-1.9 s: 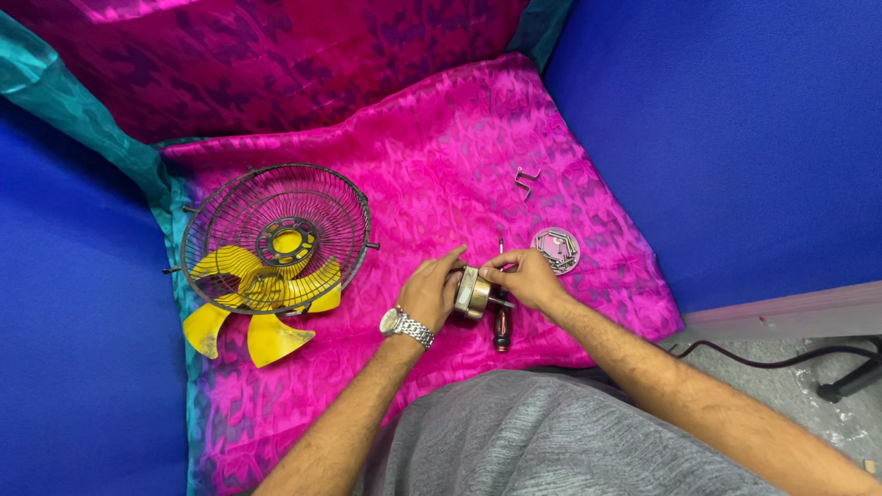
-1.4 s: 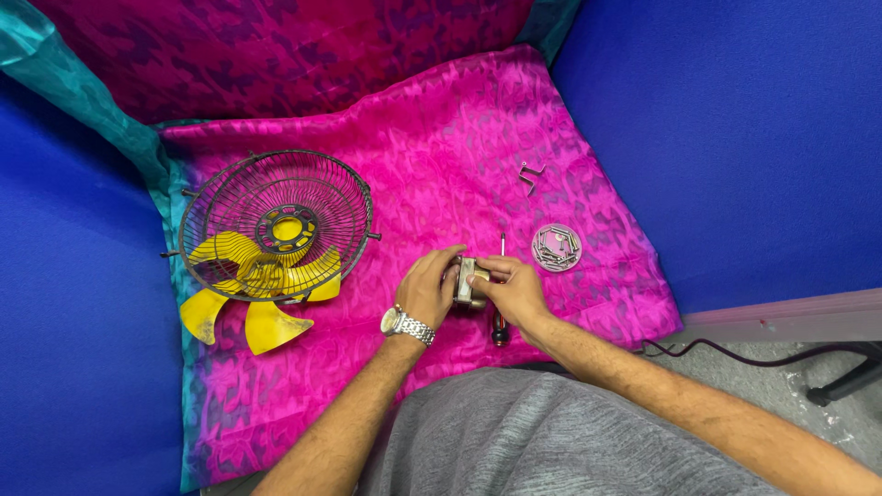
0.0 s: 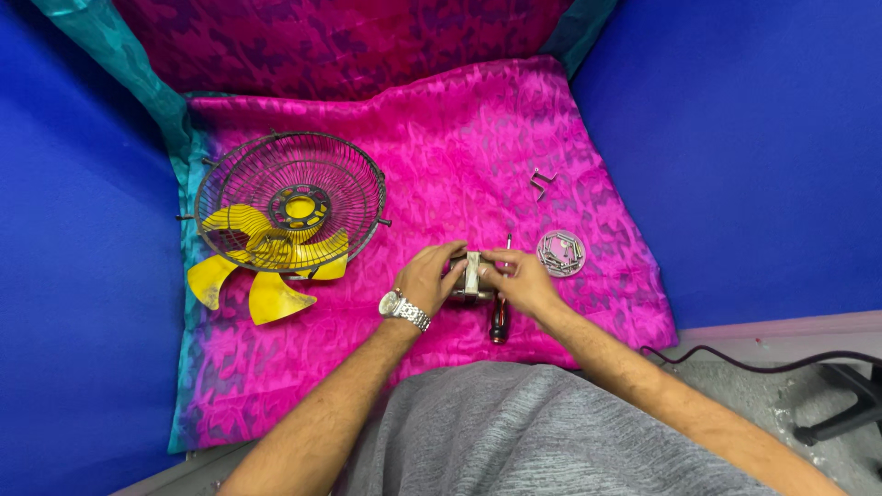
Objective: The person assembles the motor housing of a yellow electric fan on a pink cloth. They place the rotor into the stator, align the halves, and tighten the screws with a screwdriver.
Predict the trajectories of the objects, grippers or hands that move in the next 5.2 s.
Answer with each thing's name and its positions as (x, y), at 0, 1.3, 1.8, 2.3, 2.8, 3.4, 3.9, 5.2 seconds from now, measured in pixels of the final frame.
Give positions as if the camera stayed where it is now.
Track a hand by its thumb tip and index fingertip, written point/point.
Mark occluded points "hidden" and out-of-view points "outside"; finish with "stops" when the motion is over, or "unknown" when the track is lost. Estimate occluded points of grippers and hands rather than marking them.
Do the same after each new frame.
red and black screwdriver: (503, 298) (564, 269) (550, 264) (550, 263) (548, 262) (552, 263) (554, 255) (552, 251)
right hand: (482, 267)/(483, 251) (603, 259)/(593, 277) (583, 257)/(574, 270) (583, 268)/(575, 263) (597, 258)/(586, 266) (592, 252)/(587, 280) (600, 248)/(592, 255) (586, 239)/(589, 260)

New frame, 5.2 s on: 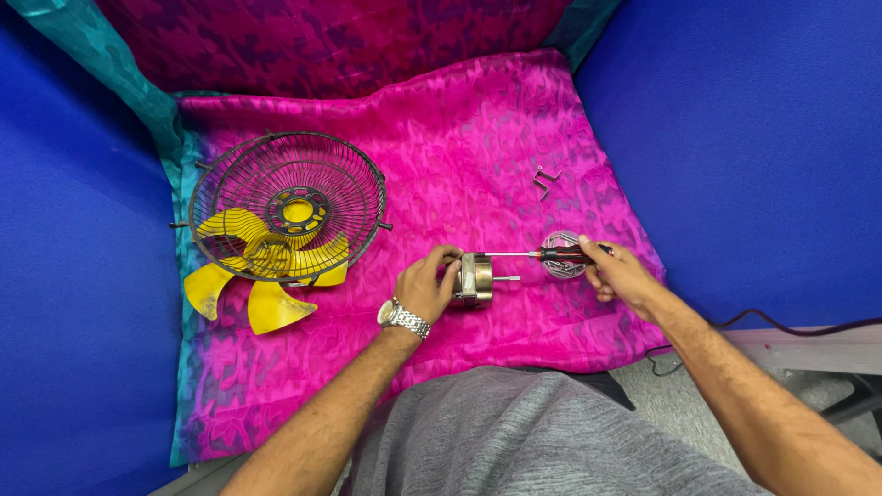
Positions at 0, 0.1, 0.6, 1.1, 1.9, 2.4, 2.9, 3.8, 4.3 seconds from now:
left hand: (458, 262)/(454, 250) (458, 263)/(454, 251) (455, 266)/(453, 253) (456, 269)/(456, 256) (460, 301)/(456, 254) (456, 305)/(450, 261) stops
right hand: (583, 241)/(586, 262) (584, 243)/(582, 258) (581, 239)/(577, 249) (583, 249)/(579, 252) (584, 249)/(575, 248) (569, 256)/(566, 247) (575, 243)/(570, 243) (569, 246)/(572, 262) (570, 267)/(564, 266)

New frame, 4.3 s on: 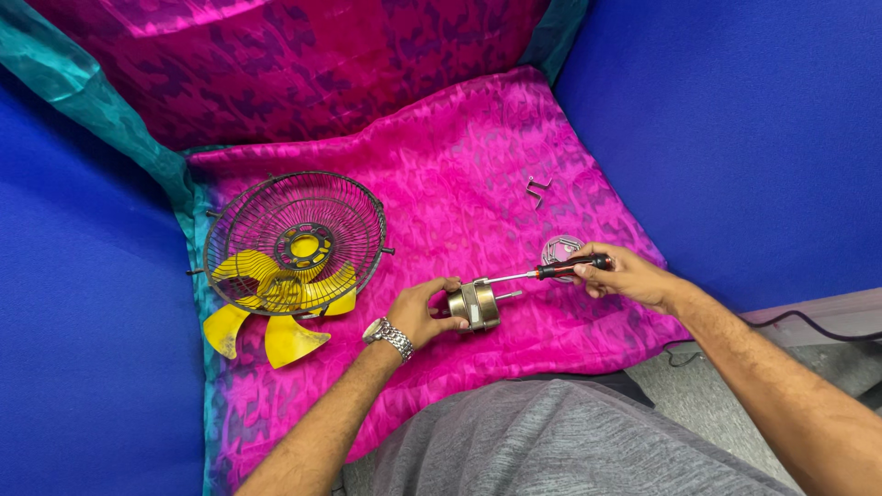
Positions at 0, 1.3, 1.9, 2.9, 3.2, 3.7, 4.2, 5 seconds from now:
metal fan motor: (474, 304) (470, 296) (447, 289) (458, 268) (471, 273) (473, 273) (471, 279) (469, 282)
red and black screwdriver: (549, 270) (500, 253) (497, 260) (496, 276) stops
long silver screw: hidden hidden hidden hidden hidden (565, 239) (526, 260) (478, 258)
left hand: (465, 326)/(455, 282) (471, 334)/(456, 269) (428, 300)/(438, 262) (467, 290)/(440, 249) (478, 297)/(456, 256) (482, 298)/(456, 255) (479, 301)/(454, 261) (478, 310)/(455, 261)
right hand: (576, 272)/(571, 272) (495, 278)/(495, 281) (482, 289)/(493, 287) (573, 263)/(581, 240) (573, 242)/(581, 232) (567, 238)/(570, 231) (534, 254)/(530, 244) (482, 253)/(489, 251)

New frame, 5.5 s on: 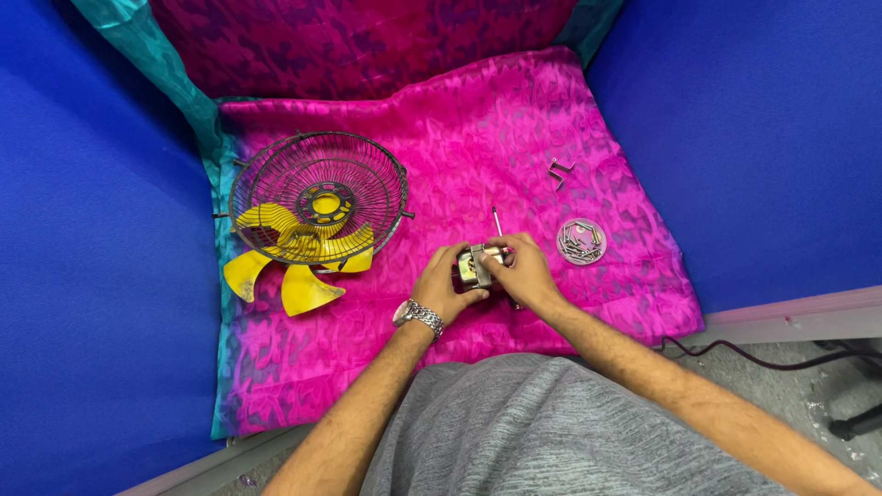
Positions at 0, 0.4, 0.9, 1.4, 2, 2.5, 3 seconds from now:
metal fan motor: (480, 267) (482, 271) (479, 269) (478, 261) (482, 267) (490, 280) (490, 286)
small metal nut: hidden hidden hidden hidden (586, 248) (492, 240) (470, 240)
left hand: (486, 297)/(464, 245) (487, 296)/(469, 246) (483, 298)/(463, 249) (483, 290)/(463, 239) (486, 295)/(468, 244) (483, 302)/(472, 242) (467, 244)/(464, 236)
right hand: (486, 259)/(493, 240) (533, 246)/(534, 237) (590, 259)/(600, 236) (594, 246)/(591, 237) (593, 252)/(593, 245) (496, 242)/(495, 239) (476, 245)/(472, 244)

